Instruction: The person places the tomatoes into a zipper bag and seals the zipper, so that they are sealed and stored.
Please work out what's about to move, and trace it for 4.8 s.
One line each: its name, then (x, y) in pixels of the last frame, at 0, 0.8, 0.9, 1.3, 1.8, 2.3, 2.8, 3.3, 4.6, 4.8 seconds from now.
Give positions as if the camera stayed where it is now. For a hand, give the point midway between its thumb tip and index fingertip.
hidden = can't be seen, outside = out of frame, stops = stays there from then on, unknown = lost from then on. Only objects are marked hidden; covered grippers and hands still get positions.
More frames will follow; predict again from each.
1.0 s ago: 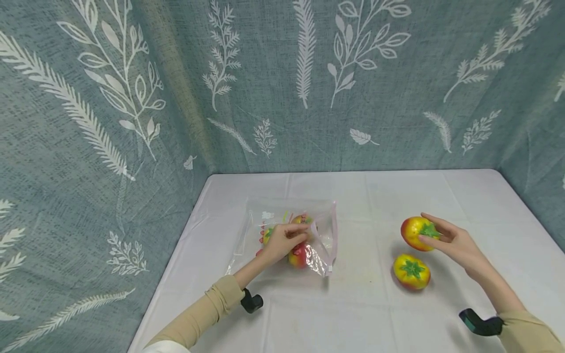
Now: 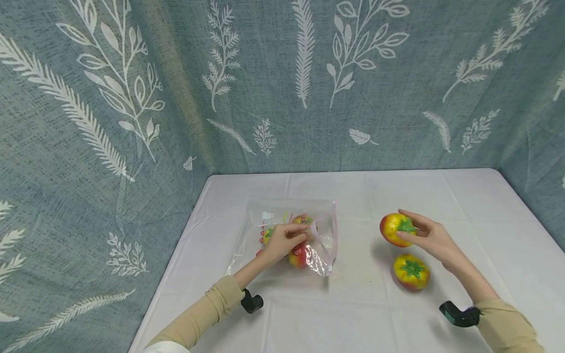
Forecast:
yellow-red tomato: (397, 229) (378, 227) (375, 227) (366, 229) (356, 231) (345, 235) (337, 240) (332, 242) (324, 241) (320, 240)
right hand: (384, 219) (363, 217) (361, 218) (353, 220) (342, 222) (332, 226) (324, 231) (318, 233) (310, 234) (306, 233)

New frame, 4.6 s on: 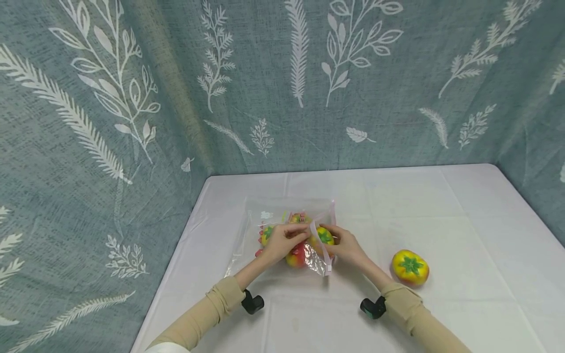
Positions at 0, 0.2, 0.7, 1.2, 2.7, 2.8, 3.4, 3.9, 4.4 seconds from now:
yellow-red tomato: (322, 239) (318, 239) (314, 237) (310, 236) (307, 241) stops
right hand: (308, 233) (304, 232) (300, 231) (298, 231) (319, 222) (320, 221) (330, 215) (343, 210) (360, 204)

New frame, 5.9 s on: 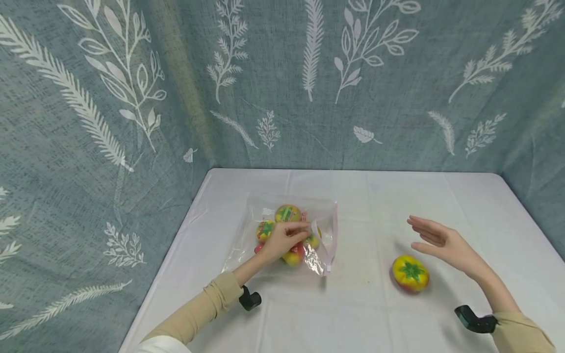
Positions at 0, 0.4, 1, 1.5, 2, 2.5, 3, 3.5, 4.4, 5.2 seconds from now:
yellow-red tomato: (411, 274) (411, 274) (411, 274) (411, 274) (411, 274) (412, 273) (412, 271) (415, 265) (414, 252) (398, 244)
right hand: (395, 230) (397, 239) (398, 256) (395, 262) (395, 263) (396, 263) (398, 261) (400, 255) (402, 242) (384, 234)

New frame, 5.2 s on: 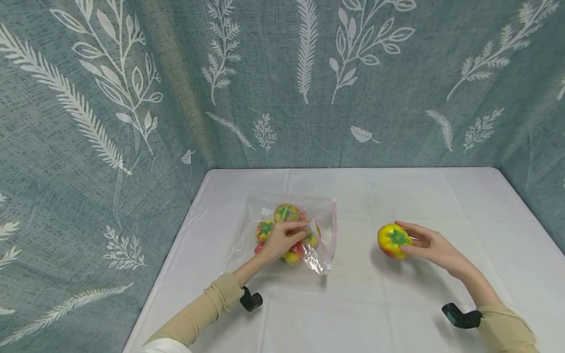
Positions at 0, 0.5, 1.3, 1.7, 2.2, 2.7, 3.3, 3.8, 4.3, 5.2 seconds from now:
yellow-red tomato: (395, 241) (380, 240) (354, 237) (344, 238) (338, 237) (333, 238) (331, 240) (324, 238) (321, 237) (316, 234)
right hand: (382, 232) (368, 232) (343, 229) (334, 230) (329, 229) (324, 230) (320, 233) (315, 231) (311, 230) (305, 228)

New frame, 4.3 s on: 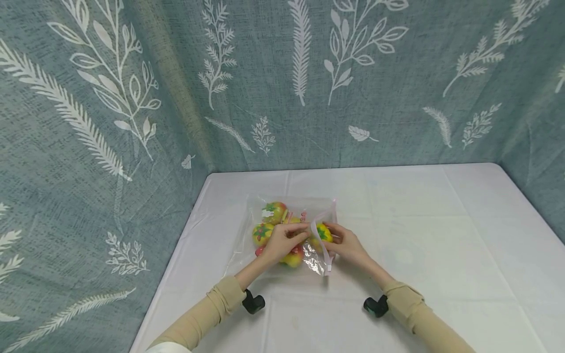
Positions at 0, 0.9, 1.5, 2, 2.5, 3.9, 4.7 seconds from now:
right hand: (311, 231) (304, 229) (304, 228) (305, 228) (305, 229) (312, 225) (329, 217)

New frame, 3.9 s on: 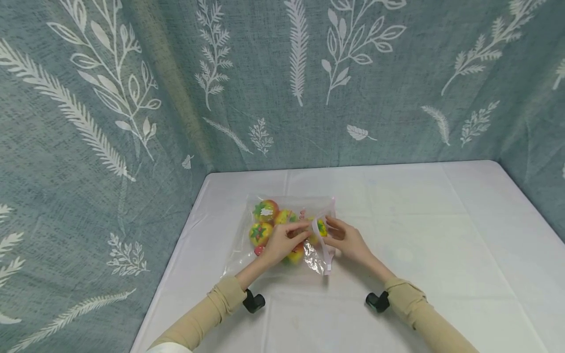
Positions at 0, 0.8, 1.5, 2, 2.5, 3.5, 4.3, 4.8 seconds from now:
clear plastic zipper bag: (285, 235) (285, 240) (287, 242) (288, 241) (292, 231) (352, 222) (357, 232) (358, 235)
yellow-red tomato: (287, 223) (287, 223) (287, 223) (287, 223) (297, 215) (355, 253) (365, 261) (364, 267)
yellow-red tomato: (315, 231) (315, 231) (315, 231) (315, 231) (322, 228) (378, 254) (381, 262) (381, 266)
left hand: (300, 227) (302, 231) (325, 276) (322, 270) (307, 249) (283, 180) (292, 190) (291, 195)
right hand: (312, 225) (328, 217) (326, 199) (321, 201) (328, 196) (398, 180) (309, 168) (290, 192)

